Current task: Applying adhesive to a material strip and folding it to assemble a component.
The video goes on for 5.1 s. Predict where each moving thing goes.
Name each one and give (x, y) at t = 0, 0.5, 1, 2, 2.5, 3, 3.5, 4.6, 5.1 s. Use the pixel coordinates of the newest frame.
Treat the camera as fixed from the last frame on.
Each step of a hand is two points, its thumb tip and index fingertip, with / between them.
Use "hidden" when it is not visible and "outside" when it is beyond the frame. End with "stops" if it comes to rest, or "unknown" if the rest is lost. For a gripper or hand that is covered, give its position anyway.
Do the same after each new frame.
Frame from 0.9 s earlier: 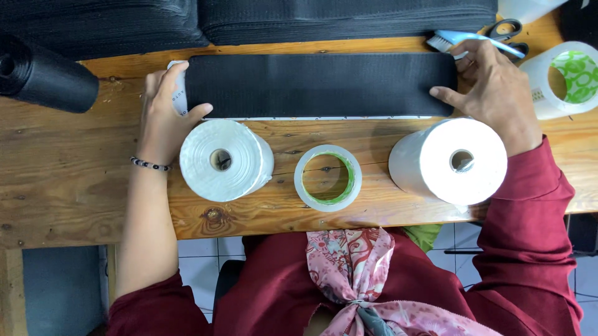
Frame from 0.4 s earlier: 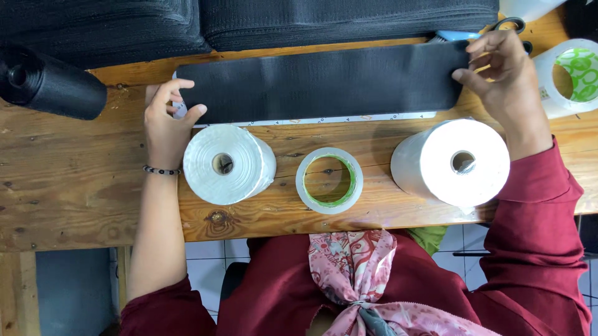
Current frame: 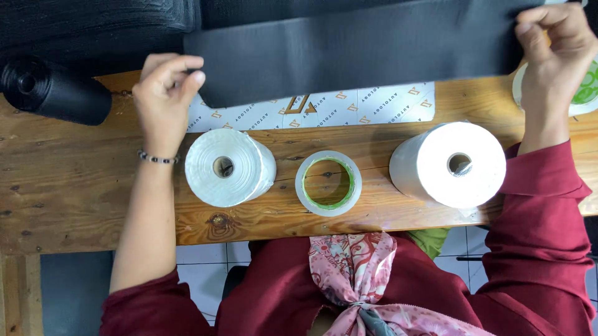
black fabric strip: (355, 51) (317, 93) (311, 95) (294, 103) (289, 104) (303, 94) stops
light blue brush: (456, 43) (456, 43) (466, 34) outside (368, 3) (359, 46) (360, 55) (413, 14) outside
black fabric strip: hidden hidden hidden outside (327, 54) (327, 56) (334, 41) (334, 1) (330, 5)
left hand: (200, 76)/(200, 66) (191, 87)/(207, 69) (187, 88)/(204, 68) (175, 96)/(195, 83) (174, 95)/(192, 81) (175, 81)/(183, 66) (275, 63)/(264, 46) (252, 32)/(258, 23) (267, 35)/(270, 26)
right hand: (517, 20)/(522, 24) (462, 73)/(469, 44) (488, 47)/(499, 26) outside (384, 37)/outside (381, 110)/(382, 46) (382, 118)/(381, 51) (476, 18)/outside (436, 22)/outside

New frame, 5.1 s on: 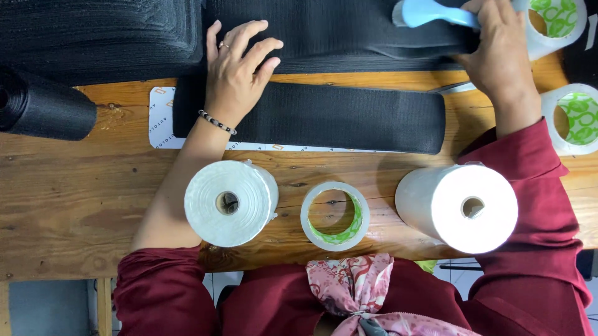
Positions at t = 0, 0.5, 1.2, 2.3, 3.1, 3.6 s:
light blue brush: (437, 13) (420, 12) outside (346, 0) outside outside
left hand: (277, 56)/(281, 46) (266, 58)/(297, 43) (272, 56)/(294, 49) stops
right hand: (449, 51)/(465, 15) (442, 18)/(447, 9) outside outside outside outside

